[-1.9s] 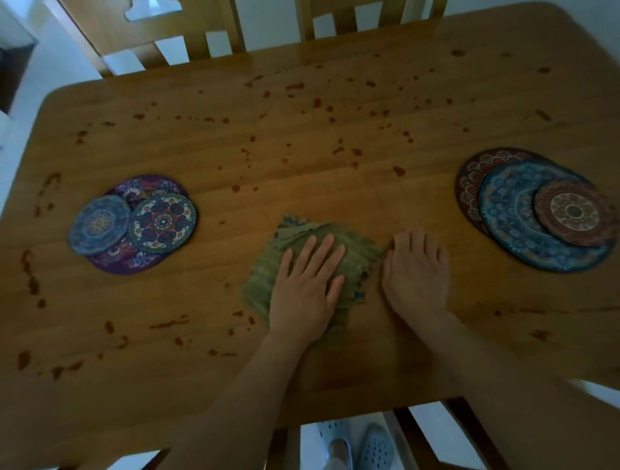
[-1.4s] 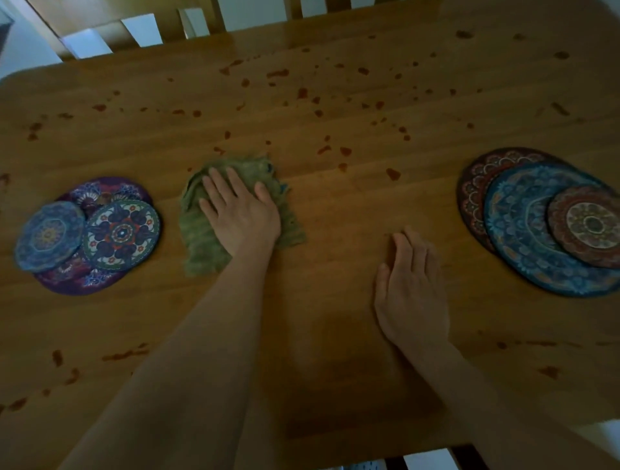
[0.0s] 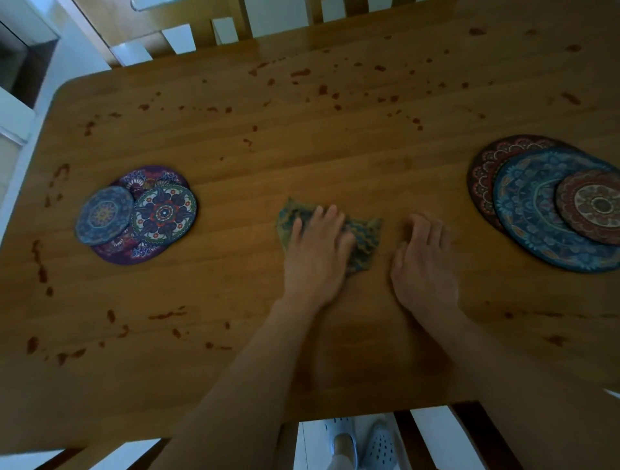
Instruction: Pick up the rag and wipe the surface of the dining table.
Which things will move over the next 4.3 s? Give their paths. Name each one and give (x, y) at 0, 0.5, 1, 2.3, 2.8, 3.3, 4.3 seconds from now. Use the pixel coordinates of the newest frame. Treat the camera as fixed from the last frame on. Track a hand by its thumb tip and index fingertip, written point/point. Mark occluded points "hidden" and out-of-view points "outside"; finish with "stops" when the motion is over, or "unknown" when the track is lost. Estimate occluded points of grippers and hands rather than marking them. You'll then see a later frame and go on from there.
olive green rag: (315, 237) (296, 170) (306, 202) (307, 191) (275, 259) (307, 197) (352, 229)
blue and yellow zigzag rag: (339, 237) (310, 167) (319, 202) (311, 191) (290, 260) (313, 197) (365, 222)
left hand: (343, 229)/(334, 206) (326, 164)/(308, 143) (328, 208)/(326, 182) (335, 194)/(320, 169) (297, 276)/(296, 241) (341, 203)/(323, 174) (400, 229)/(383, 202)

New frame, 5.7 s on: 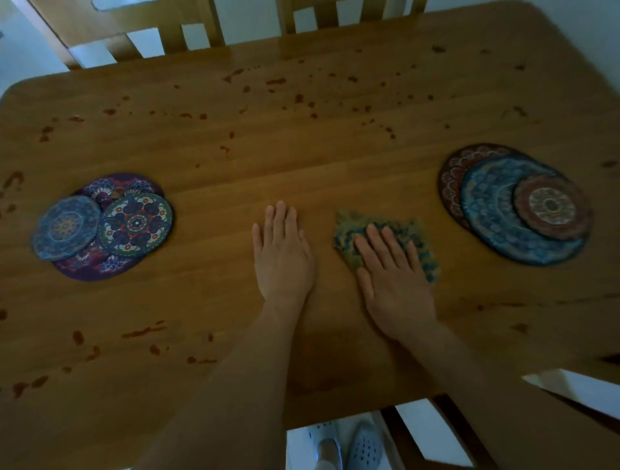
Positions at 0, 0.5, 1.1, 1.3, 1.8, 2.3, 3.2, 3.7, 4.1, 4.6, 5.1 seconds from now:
olive green rag: (383, 247) (454, 285) (501, 285) (490, 303) (536, 306) (556, 301) (589, 262) (589, 259) (585, 257) outside (579, 207)
blue and yellow zigzag rag: (383, 247) (469, 292) (509, 292) (490, 299) (541, 316) (567, 326) (605, 294) (608, 296) (605, 297) outside (584, 231)
stack of blue and red round patterned mats: (514, 204) (514, 204) (514, 204) (514, 204) (514, 204) (514, 204) (507, 198) (493, 196) (468, 209) stops
left hand: (298, 229)/(286, 206) (389, 267)/(377, 239) (451, 284)/(438, 254) (448, 283)/(439, 252) (448, 279)/(438, 250) (488, 279)/(476, 244) (517, 192)/(462, 179) (478, 188)/(447, 190) (461, 202)/(414, 202) (540, 202)/(510, 174) (536, 203)/(506, 177)
right hand: (361, 268)/(359, 237) (449, 316)/(441, 281) (508, 286)/(503, 265) (489, 317)/(476, 313) (527, 309)/(515, 294) (554, 323)/(530, 281) (584, 269)/(576, 250) (583, 267)/(577, 250) (583, 264)/(575, 250) outside/(614, 250) (578, 212)/(571, 197)

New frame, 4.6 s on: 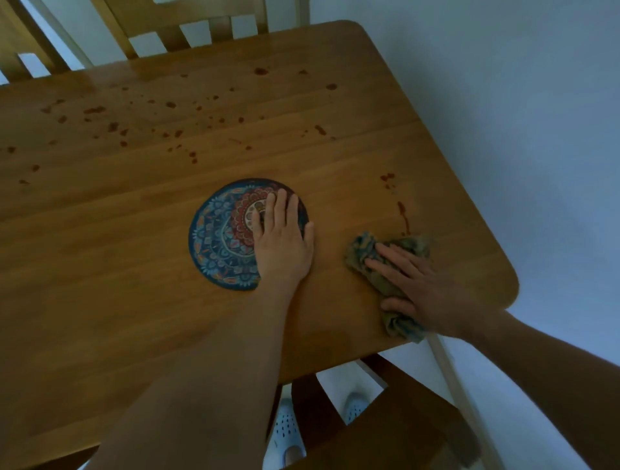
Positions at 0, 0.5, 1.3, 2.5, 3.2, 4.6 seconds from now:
olive green rag: (387, 276) (350, 220) (410, 195) (343, 216) (322, 132) (371, 172)
blue and yellow zigzag rag: (392, 289) (355, 243) (410, 191) (350, 213) (322, 135) (383, 167)
left hand: (310, 219)/(289, 193) (308, 220)/(288, 195) (289, 204)/(276, 187) (286, 203)/(279, 187) (279, 196)/(276, 190) (280, 197)/(277, 190)
right hand: (380, 300)/(367, 261) (347, 226)/(346, 211) (403, 182)/(426, 164) (331, 212)/(339, 179) (308, 122)/(326, 104) (360, 169)/(364, 147)

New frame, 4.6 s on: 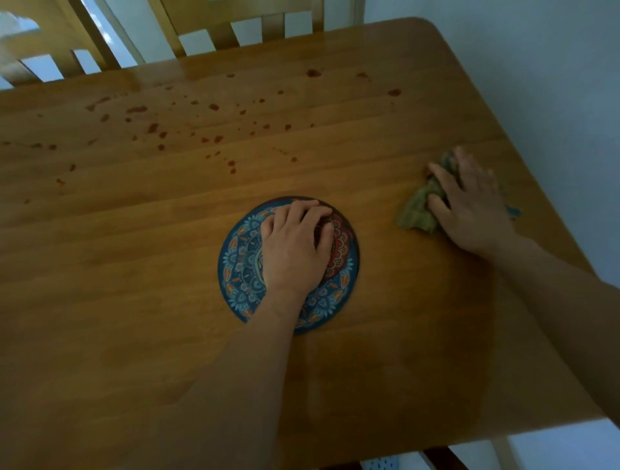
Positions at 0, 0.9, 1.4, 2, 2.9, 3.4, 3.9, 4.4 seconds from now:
olive green rag: (441, 199) (493, 286) (450, 359) (372, 392) (168, 327) (126, 258) (142, 253) (37, 272)
blue and yellow zigzag rag: (457, 194) (520, 279) (456, 347) (375, 379) (172, 312) (135, 247) (150, 241) (45, 258)
left hand: (327, 223)/(324, 212) (327, 224)/(312, 221) (318, 262)/(317, 237) (318, 259)/(319, 236) (99, 308)/(92, 286) (87, 309)/(85, 287) (63, 340)/(68, 313) (63, 337)/(67, 312)
right hand: (429, 196)/(433, 168) (476, 267)/(498, 234) (428, 367)/(417, 298) (348, 431)/(321, 360) (138, 332)/(150, 275) (96, 261)/(96, 217) (108, 256)/(129, 209) outside

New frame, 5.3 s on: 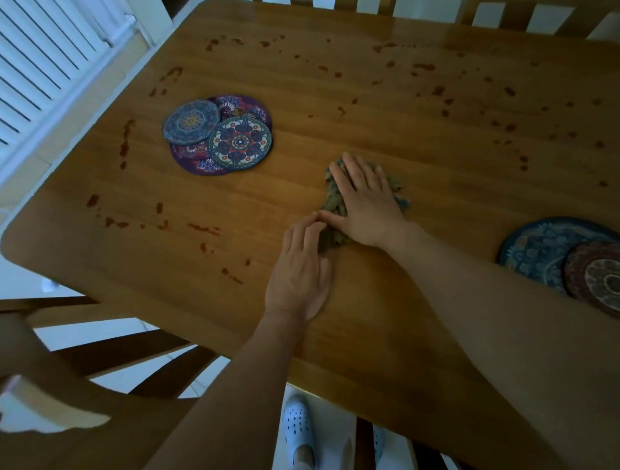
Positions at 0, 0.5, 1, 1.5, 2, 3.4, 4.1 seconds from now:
olive green rag: (354, 205) (350, 294) (324, 270) (185, 228) (240, 231) (164, 232) (148, 245)
blue and yellow zigzag rag: (364, 199) (369, 287) (344, 279) (205, 237) (256, 247) (178, 251) (170, 252)
left hand: (323, 255)/(322, 227) (323, 230)/(320, 219) (344, 275)/(333, 246) (187, 229)/(163, 217) (251, 236)/(242, 216) (167, 239)/(162, 213) (154, 246)/(126, 231)
right hand: (317, 211)/(335, 163) (313, 298)/(338, 237) (364, 223)/(352, 206) (300, 212)/(308, 189) (298, 213)/(307, 191) (296, 213)/(307, 192) (295, 224)/(285, 203)

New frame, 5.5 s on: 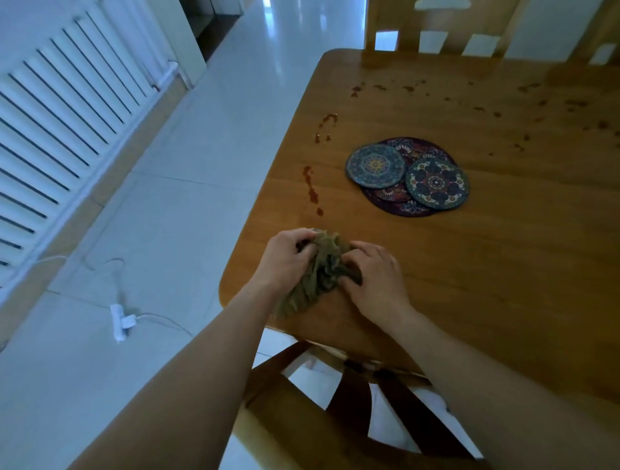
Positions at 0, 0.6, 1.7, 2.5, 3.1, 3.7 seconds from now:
olive green rag: (315, 269) (319, 224) (383, 252) (333, 202) (287, 180) (306, 150)
blue and yellow zigzag rag: (331, 269) (376, 217) (399, 249) (352, 196) (333, 185) (322, 259)
left hand: (316, 242)/(323, 231) (298, 200)/(312, 191) (381, 251)/(379, 231) (332, 167)/(329, 178) (270, 134)/(293, 150) (304, 98)/(314, 122)
right hand: (340, 274)/(340, 255) (416, 191)/(400, 187) (389, 265)/(394, 242) (357, 148)/(354, 171) (347, 124)/(349, 168) (316, 261)/(316, 255)

